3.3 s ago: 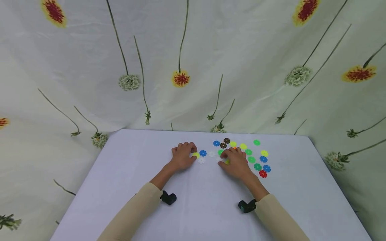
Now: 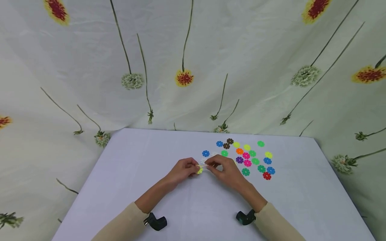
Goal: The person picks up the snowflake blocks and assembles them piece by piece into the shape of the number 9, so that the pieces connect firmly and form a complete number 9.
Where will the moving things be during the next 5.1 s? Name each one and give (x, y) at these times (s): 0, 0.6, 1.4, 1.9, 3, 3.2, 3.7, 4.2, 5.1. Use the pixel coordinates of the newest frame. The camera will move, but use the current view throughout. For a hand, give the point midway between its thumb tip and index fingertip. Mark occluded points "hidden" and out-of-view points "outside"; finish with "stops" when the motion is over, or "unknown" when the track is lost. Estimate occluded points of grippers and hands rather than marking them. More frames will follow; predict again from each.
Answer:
yellow snowflake block: (199, 170) (190, 169) (188, 169) (189, 169) (194, 171) (195, 172) (195, 176) (193, 180) (188, 180)
white snowflake block: (203, 166) (195, 165) (193, 164) (194, 164) (197, 167) (198, 168) (198, 170) (196, 174) (191, 174)
white snowflake block: (204, 161) (203, 161) (203, 161) (201, 162) (203, 165) (203, 166) (201, 165) (199, 170) (194, 169)
left hand: (192, 167) (182, 166) (180, 166) (181, 166) (186, 168) (188, 169) (188, 169) (190, 167) (185, 167)
right hand: (199, 166) (196, 161) (195, 160) (194, 159) (196, 162) (196, 164) (197, 161) (193, 163) (198, 153)

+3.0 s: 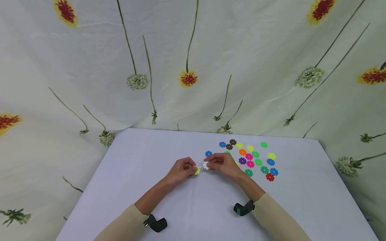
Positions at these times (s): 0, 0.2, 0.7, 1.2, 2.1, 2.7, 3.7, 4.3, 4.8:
yellow snowflake block: (197, 171) (198, 172) (198, 176) (196, 180) (191, 179) (191, 180) (195, 180) (196, 181) (197, 182)
white snowflake block: (200, 167) (201, 168) (201, 170) (199, 174) (194, 174) (194, 174) (197, 174) (198, 176) (199, 176)
white snowflake block: (206, 165) (206, 167) (204, 165) (202, 170) (197, 169) (198, 168) (199, 168) (200, 170) (201, 171)
blue snowflake block: (209, 153) (209, 153) (209, 153) (209, 153) (208, 154) (207, 154) (206, 163) (205, 167) (205, 168)
right hand: (199, 162) (200, 164) (200, 161) (196, 164) (201, 154) (201, 154) (200, 162) (198, 166) (199, 166)

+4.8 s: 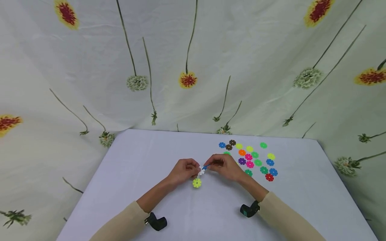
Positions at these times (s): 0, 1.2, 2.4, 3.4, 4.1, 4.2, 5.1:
yellow snowflake block: (197, 183) (197, 188) (198, 188) (197, 188) (198, 190) (198, 190) (206, 202)
white snowflake block: (198, 177) (197, 181) (198, 181) (198, 182) (200, 184) (200, 183) (204, 195)
white snowflake block: (201, 171) (197, 175) (198, 175) (200, 176) (202, 178) (202, 178) (201, 188)
blue snowflake block: (204, 168) (201, 170) (201, 170) (204, 172) (206, 174) (206, 174) (204, 182)
white snowflake block: hidden (217, 156) (214, 157) (209, 168) (211, 171) (211, 172) (207, 176)
left hand: (192, 169) (190, 172) (191, 172) (192, 172) (195, 174) (195, 174) (199, 175)
right hand: (199, 167) (211, 156) (207, 156) (203, 165) (203, 168) (203, 168) (201, 169)

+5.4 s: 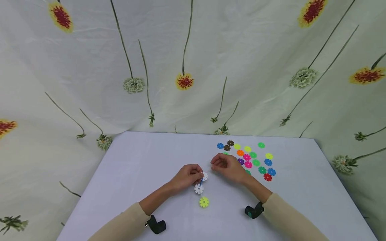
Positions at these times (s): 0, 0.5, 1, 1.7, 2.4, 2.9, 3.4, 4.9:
green snowflake block: (226, 153) (226, 153) (223, 154) (217, 164) (209, 174) (208, 177) (209, 177) (202, 171)
right hand: (204, 165) (217, 155) (217, 154) (210, 162) (202, 173) (202, 176) (204, 173) (210, 146)

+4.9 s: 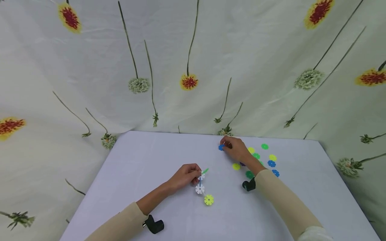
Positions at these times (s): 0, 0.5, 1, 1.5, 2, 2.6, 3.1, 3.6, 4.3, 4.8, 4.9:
yellow snowflake block: (209, 199) (208, 199) (208, 199) (207, 202) (207, 205) (222, 207) stops
white snowflake block: (204, 195) (204, 194) (203, 194) (203, 197) (203, 199) (216, 204) stops
white snowflake block: (200, 189) (199, 188) (199, 188) (199, 191) (200, 192) (210, 202) (209, 202) stops
blue snowflake block: (200, 183) (199, 181) (200, 182) (201, 184) (202, 186) (208, 195) (207, 195) stops
white snowflake block: (202, 176) (201, 175) (202, 176) (203, 178) (205, 180) (206, 188) (204, 188) stops
green snowflake block: (205, 171) (205, 171) (206, 171) (207, 173) (208, 176) (209, 182) (207, 182) stops
blue snowflake block: (221, 147) (217, 157) (215, 168) (213, 171) (213, 174) (212, 177) (210, 176) stops
brown snowflake block: (230, 148) (230, 148) (230, 148) (230, 148) (230, 148) (230, 148) (230, 148) (230, 148) (229, 148) (225, 157) (224, 158)
left hand: (194, 174) (194, 173) (195, 173) (195, 175) (197, 177) (203, 175) (201, 175) stops
right hand: (214, 146) (210, 155) (207, 164) (206, 167) (205, 170) (206, 168) (213, 160) (222, 148) (221, 148) (219, 154) (217, 157)

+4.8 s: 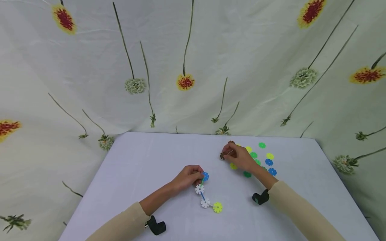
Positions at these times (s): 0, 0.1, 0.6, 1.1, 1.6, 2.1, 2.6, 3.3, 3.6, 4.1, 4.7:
yellow snowflake block: (217, 208) (218, 208) (218, 208) (218, 209) (219, 211) (224, 212) (228, 210) (226, 207) (226, 208) (224, 209) (223, 210)
white snowflake block: (211, 206) (212, 206) (212, 206) (212, 207) (213, 209) (218, 211) (221, 209) (219, 207) (219, 207) (217, 208) (216, 209)
white snowflake block: (205, 203) (205, 202) (206, 203) (205, 204) (206, 206) (212, 208) (215, 208) (213, 205) (213, 206) stops
blue snowflake block: (203, 196) (203, 196) (204, 196) (203, 197) (204, 200) (209, 201) (211, 201) (209, 199) stops
white snowflake block: (200, 189) (200, 189) (201, 189) (200, 190) (201, 192) (205, 194) (206, 195) (205, 193) stops
green snowflake block: (202, 183) (202, 182) (203, 183) (203, 183) (203, 186) (207, 188) (208, 188) (205, 186) stops
brown snowflake block: (223, 156) (221, 157) (215, 171) (212, 175) (211, 176) (213, 178) (212, 177) stops
yellow snowflake block: (233, 166) (233, 166) (233, 166) (233, 166) (233, 166) (233, 166) (233, 166) (231, 167) (230, 168) (220, 171) (216, 172)
right hand: (216, 154) (215, 156) (209, 169) (206, 173) (205, 175) (207, 178) (219, 167) (224, 164) (222, 165) (213, 168) (209, 169)

